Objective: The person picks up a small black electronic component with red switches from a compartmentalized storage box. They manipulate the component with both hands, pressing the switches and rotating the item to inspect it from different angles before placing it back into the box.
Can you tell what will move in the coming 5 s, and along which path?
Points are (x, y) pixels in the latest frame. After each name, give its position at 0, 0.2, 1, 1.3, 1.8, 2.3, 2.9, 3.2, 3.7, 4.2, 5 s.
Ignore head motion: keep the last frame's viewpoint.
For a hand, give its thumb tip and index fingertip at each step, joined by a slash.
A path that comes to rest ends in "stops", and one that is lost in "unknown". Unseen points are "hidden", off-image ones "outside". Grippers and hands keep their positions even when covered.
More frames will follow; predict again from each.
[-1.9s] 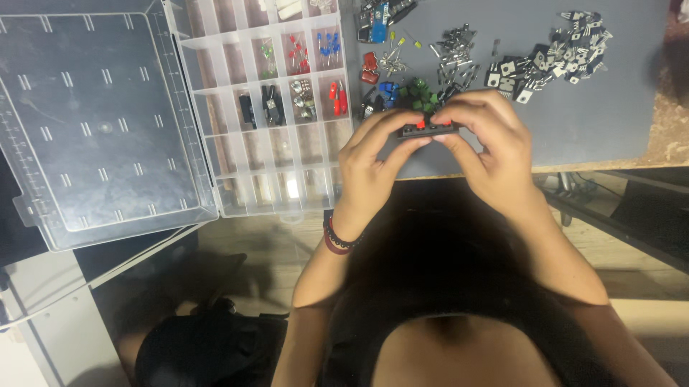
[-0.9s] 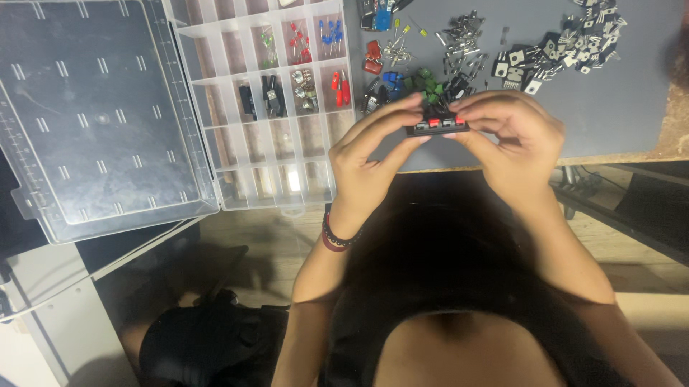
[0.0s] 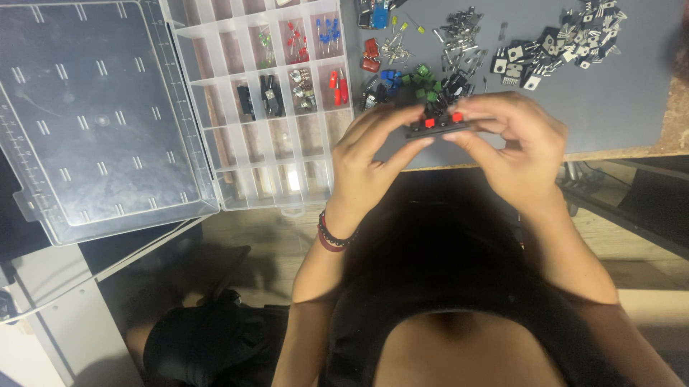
left hand: (428, 138)/(421, 116) (428, 136)/(427, 118) (419, 137)/(430, 123) (419, 137)/(430, 123) (429, 139)/(417, 114) (430, 144)/(423, 134) (429, 137)/(430, 118) (428, 134)/(432, 119) (426, 139)/(422, 112) (431, 142)/(426, 117) (427, 141)/(424, 119)
right hand: (446, 133)/(461, 111) (444, 130)/(446, 117) (447, 129)/(440, 126) (446, 128)/(441, 127) (441, 134)/(458, 109) (445, 130)/(458, 129) (437, 128)/(440, 115) (436, 126)/(438, 119) (434, 135)/(448, 112) (448, 130)/(453, 109) (453, 122)/(439, 114)

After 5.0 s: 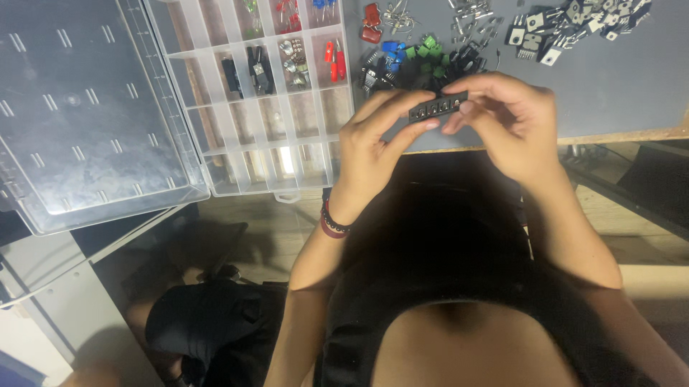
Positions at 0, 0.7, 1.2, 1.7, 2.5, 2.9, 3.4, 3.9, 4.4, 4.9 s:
black terminal strip with red tabs: (438, 106) (430, 94) (436, 95) (444, 102) (445, 115) (441, 111) (440, 118) (441, 118) (444, 122) (440, 116)
left hand: (432, 123)/(429, 99) (406, 108)/(423, 85) (419, 106)/(429, 87) (428, 111)/(442, 93) (431, 124)/(442, 107) (438, 123)/(435, 100) (438, 129)/(428, 108) (440, 130)/(429, 110) (446, 132)/(442, 112) (430, 129)/(439, 112)
right hand: (461, 101)/(446, 92) (447, 99)/(447, 82) (460, 91)/(449, 83) (453, 103)/(456, 89) (451, 117)/(475, 92) (445, 119)/(460, 97) (449, 119)/(464, 106) (451, 119)/(451, 104) (459, 117)/(455, 114) (448, 122)/(462, 92)

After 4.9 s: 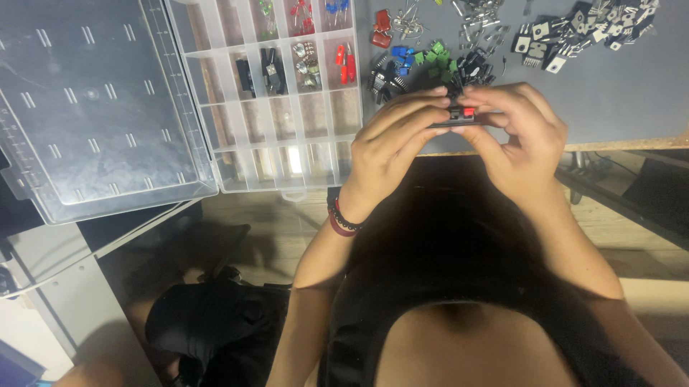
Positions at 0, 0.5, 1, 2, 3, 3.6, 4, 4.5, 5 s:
black terminal strip with red tabs: (448, 117) (441, 119) (445, 121) (440, 122) (432, 113) (434, 103) (264, 88) (188, 80) (210, 75)
left hand: (438, 129)/(448, 113) (436, 128)/(433, 106) (433, 131)/(431, 113) (430, 131)/(435, 114) (414, 119)/(431, 103) (425, 114)/(426, 92) (278, 98)/(262, 92) (199, 78)/(189, 81) (216, 81)/(210, 76)
right hand: (455, 124)/(469, 95) (448, 121)/(459, 112) (451, 121)/(465, 106) (443, 126)/(448, 113) (441, 119)/(441, 107) (439, 115)/(445, 91) (456, 99)/(459, 99) (451, 116)/(453, 115) (450, 120)/(452, 117)

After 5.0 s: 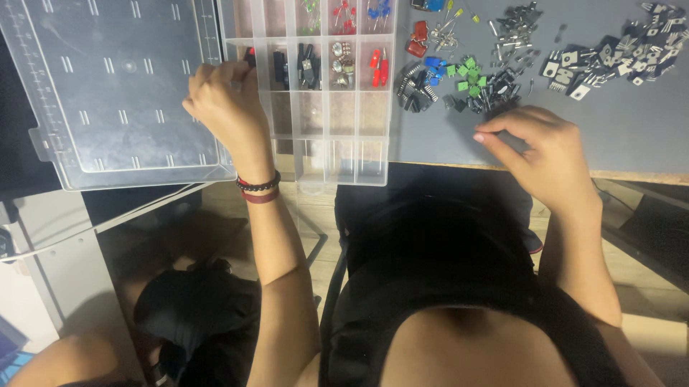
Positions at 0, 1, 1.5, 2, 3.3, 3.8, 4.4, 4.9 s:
black and red rocker switch: hidden hidden hidden (480, 8) (488, 103) (475, 107) (480, 100) (482, 107)
left hand: (253, 73)/(248, 68) (370, 78)/(377, 67) (417, 97)/(422, 90) (432, 86)/(434, 60) (479, 112)/(490, 86) (476, 129)/(484, 87) (466, 115)/(477, 102) (469, 106)/(470, 126)
right hand: (479, 136)/(481, 133) (504, 9)/outside unknown

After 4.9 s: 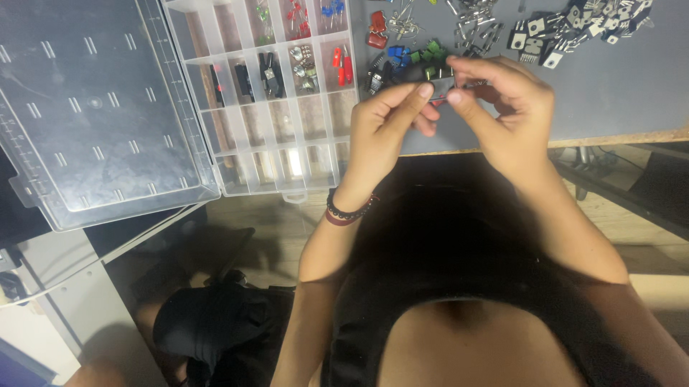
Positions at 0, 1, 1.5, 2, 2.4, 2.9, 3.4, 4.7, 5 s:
black and red rocker switch: (442, 89) (440, 95) (437, 94) (429, 85) (436, 84) (455, 85) (457, 83) (443, 92) (445, 97)
left hand: (428, 91)/(435, 111) (441, 116)/(437, 84) (425, 100)/(431, 73) (422, 97)/(424, 76) (425, 95)/(430, 78) (436, 108)/(434, 90) (435, 103)/(432, 88) (432, 109)/(423, 76) (443, 116)/(432, 85)
right hand: (448, 91)/(452, 64) (430, 116)/(445, 72) (424, 109)/(447, 68) (437, 100)/(443, 63) (444, 88)/(445, 76) (445, 96)/(451, 73) (448, 93)/(454, 74) (434, 111)/(451, 72) (436, 106)/(450, 89)

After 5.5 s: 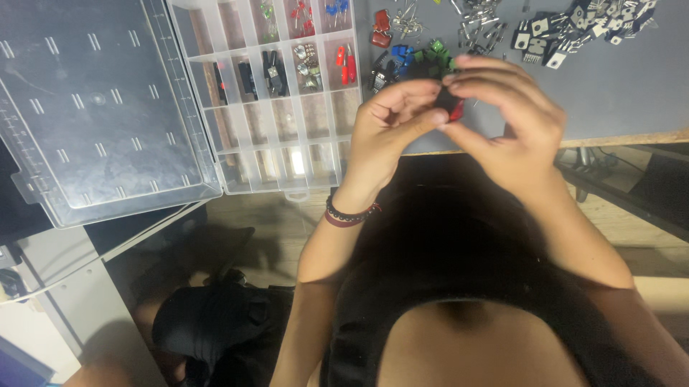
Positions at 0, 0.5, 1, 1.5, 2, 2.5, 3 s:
black and red rocker switch: (449, 102) (443, 114) (448, 99) (442, 98) (443, 98) (438, 100) (439, 76)
left hand: (441, 115)/(437, 90) (427, 100)/(439, 93) (434, 108)/(437, 85) (437, 119)/(435, 91) (437, 112)/(438, 83) (421, 94)/(443, 82) (436, 89)/(436, 58)
right hand: (432, 120)/(450, 92) (425, 132)/(440, 92) (427, 113)/(448, 74) (443, 106)/(449, 81) (446, 100)/(450, 88) (444, 104)/(453, 90) (444, 96)/(454, 75)

